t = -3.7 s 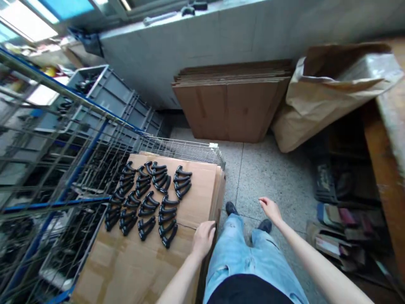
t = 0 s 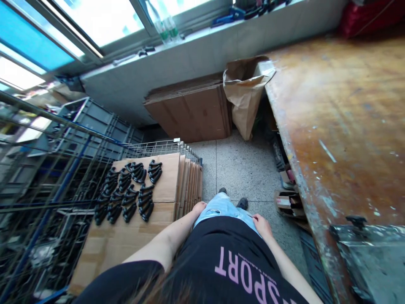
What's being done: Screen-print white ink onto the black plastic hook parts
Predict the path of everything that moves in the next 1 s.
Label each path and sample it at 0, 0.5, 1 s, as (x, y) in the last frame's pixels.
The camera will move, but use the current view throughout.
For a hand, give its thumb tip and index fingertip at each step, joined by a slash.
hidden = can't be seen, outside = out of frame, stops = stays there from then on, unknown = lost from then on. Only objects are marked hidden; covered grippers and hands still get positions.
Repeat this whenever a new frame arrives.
right hand: (254, 219)/(252, 218) (255, 228)/(252, 227) (235, 242)/(233, 241)

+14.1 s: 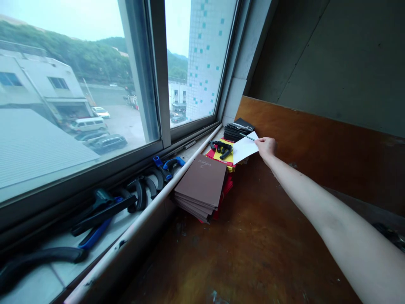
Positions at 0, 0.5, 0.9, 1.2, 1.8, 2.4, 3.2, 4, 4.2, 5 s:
white paper sheet: (246, 148) outside outside outside stops
green pencil: (249, 138) outside outside outside outside outside outside outside outside outside
right hand: (256, 142)/(255, 142) outside outside outside outside outside outside outside outside outside

